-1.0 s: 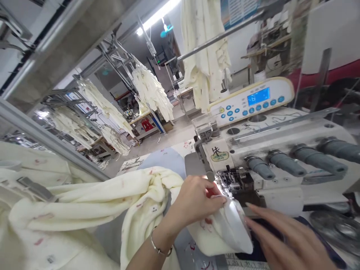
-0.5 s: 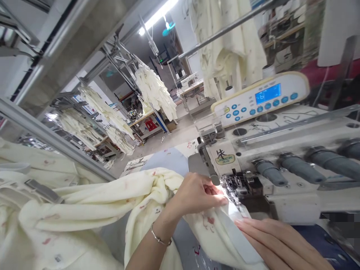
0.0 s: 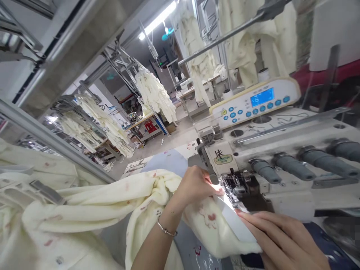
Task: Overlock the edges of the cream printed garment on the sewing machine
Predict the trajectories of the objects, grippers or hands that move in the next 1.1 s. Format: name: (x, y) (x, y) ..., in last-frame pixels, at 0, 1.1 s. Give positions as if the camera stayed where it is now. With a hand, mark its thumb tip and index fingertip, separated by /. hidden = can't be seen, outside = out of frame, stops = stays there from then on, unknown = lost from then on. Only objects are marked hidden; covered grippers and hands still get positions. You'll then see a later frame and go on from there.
cream printed garment: (155, 204) (148, 201)
left hand: (222, 193)/(212, 191) (228, 255)/(231, 263)

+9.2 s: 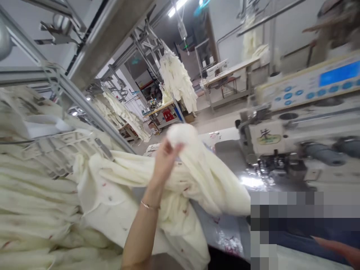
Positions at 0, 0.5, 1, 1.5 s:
cream printed garment: (172, 184) (150, 190) (154, 176) (152, 176)
left hand: (195, 155)/(196, 152) (178, 195)/(178, 188) (167, 145)/(167, 141) (182, 219)/(185, 204)

